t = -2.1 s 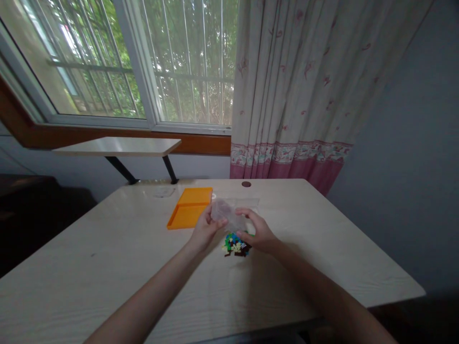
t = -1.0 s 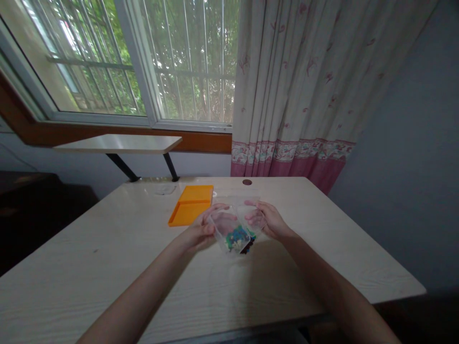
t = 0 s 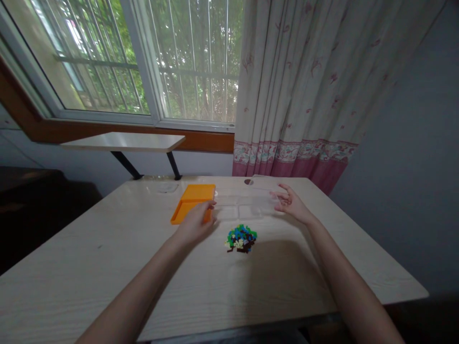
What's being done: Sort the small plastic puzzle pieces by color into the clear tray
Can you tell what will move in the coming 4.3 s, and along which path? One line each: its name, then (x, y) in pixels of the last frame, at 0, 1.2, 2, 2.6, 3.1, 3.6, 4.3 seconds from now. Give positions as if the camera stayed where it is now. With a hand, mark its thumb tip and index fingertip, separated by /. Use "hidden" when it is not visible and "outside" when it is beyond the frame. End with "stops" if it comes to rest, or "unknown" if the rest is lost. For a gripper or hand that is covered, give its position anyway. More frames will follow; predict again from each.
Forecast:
clear hinged plastic box: (264, 203) (272, 208) stops
small clear hinged plastic box: (169, 188) (169, 188) (168, 191) (168, 193) (186, 181) (240, 219) (232, 228)
left hand: (217, 219)/(217, 206) (213, 219)/(214, 219) (176, 191)/(179, 187) (174, 197)/(166, 192) (187, 190)/(186, 179) (235, 228)/(229, 209) (237, 235)/(232, 218)
right hand: (275, 208)/(278, 185) (285, 217)/(285, 198) (284, 211)/(286, 196) (287, 204)/(286, 195) (295, 186)/(292, 180) (244, 230)/(241, 215) (239, 239)/(232, 224)

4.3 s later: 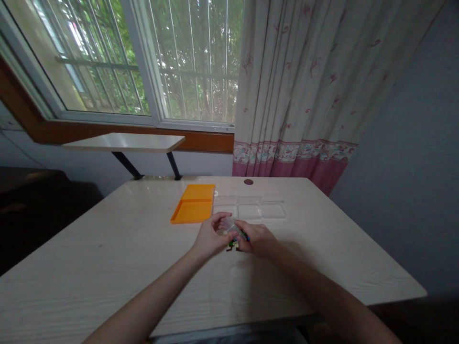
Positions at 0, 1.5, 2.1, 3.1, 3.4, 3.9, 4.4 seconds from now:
small clear hinged plastic box: (231, 227) (239, 216) (301, 201) (291, 207) stops
left hand: (236, 234)/(231, 217) (233, 229)/(226, 211) (214, 218)/(215, 217) (216, 220)/(216, 220) (221, 222)/(223, 223) (227, 231)/(231, 228) (227, 234)/(237, 226)
right hand: (238, 239)/(231, 223) (248, 225)/(251, 201) (307, 208)/(312, 197) (299, 213)/(303, 204) (289, 199)/(288, 194) (247, 238)/(241, 223) (242, 242)/(236, 226)

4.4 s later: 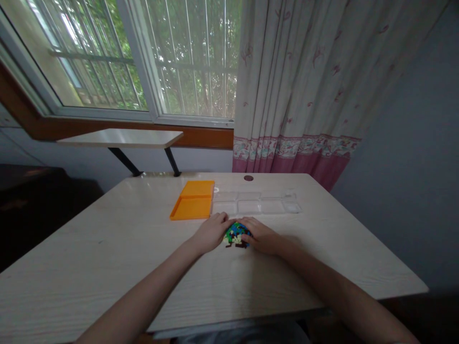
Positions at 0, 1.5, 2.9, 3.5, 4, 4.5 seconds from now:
cream plastic piece: hidden hidden (230, 201) (229, 212) stops
left hand: (227, 230)/(237, 222) (235, 236)/(237, 232) (226, 206)/(226, 203) (226, 216)/(226, 213) stops
right hand: (242, 239)/(235, 222) (241, 235)/(240, 233) (251, 230)/(244, 227) (251, 241)/(247, 236) (246, 251)/(243, 242) (246, 247)/(242, 243)

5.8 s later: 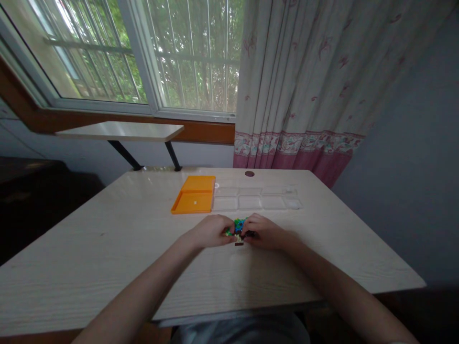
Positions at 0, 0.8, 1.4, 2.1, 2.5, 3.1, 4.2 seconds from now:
brown plastic piece: hidden hidden (240, 229) (242, 223) (228, 203) (229, 203) (223, 205)
left hand: (235, 239)/(232, 236) (234, 233)/(235, 233) (237, 231)/(237, 231) (238, 226)/(239, 223) (225, 207)/(225, 204) (226, 208)/(225, 205) (221, 203)/(217, 202)
right hand: (248, 240)/(244, 237) (245, 240)/(243, 235) (244, 231)/(244, 232) (247, 229)/(245, 223) (262, 230)/(261, 229) stops

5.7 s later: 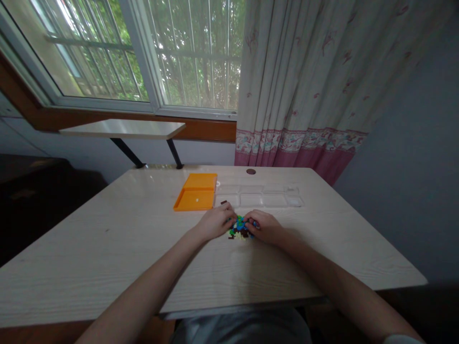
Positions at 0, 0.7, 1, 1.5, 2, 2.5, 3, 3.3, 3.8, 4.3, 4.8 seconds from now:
blue plastic piece: hidden (244, 221) (244, 220) (272, 194) (267, 197) (262, 198) (261, 202) stops
left hand: (234, 220)/(237, 220) (243, 220)/(242, 223) (242, 219)/(241, 223) (220, 219)/(222, 222) (228, 225)/(224, 226) (228, 224)/(225, 225) (230, 226)/(226, 225) (229, 226)/(227, 225) (233, 225)/(229, 225) (239, 224)/(241, 221) (238, 221)/(240, 219)
right hand: (248, 226)/(244, 222) (245, 224)/(244, 220) (246, 224)/(245, 220) (271, 197)/(271, 195) (268, 200)/(267, 197) (264, 200)/(264, 198) (266, 200)/(263, 196) (258, 218)/(256, 217) (254, 223)/(252, 223) (248, 222)/(245, 222) (247, 222)/(245, 219)

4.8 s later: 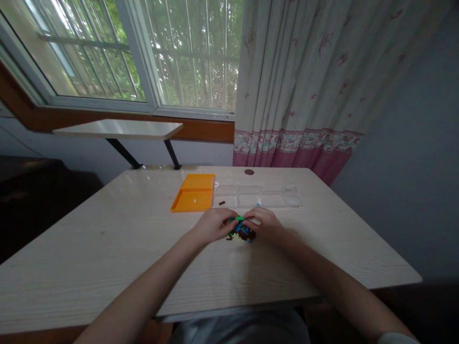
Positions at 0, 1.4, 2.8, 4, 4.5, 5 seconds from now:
green plastic piece: (240, 219) (259, 200) hidden (281, 205) stops
left hand: (236, 222)/(238, 220) (226, 219)/(232, 218) (227, 220)/(237, 218) (236, 216)/(236, 216) (239, 217)/(240, 218) (241, 219)/(243, 218)
right hand: (245, 223)/(243, 220) (263, 204)/(261, 200) (278, 199)/(276, 197) (252, 221)/(248, 221) (249, 221)/(245, 219) (247, 220)/(246, 219)

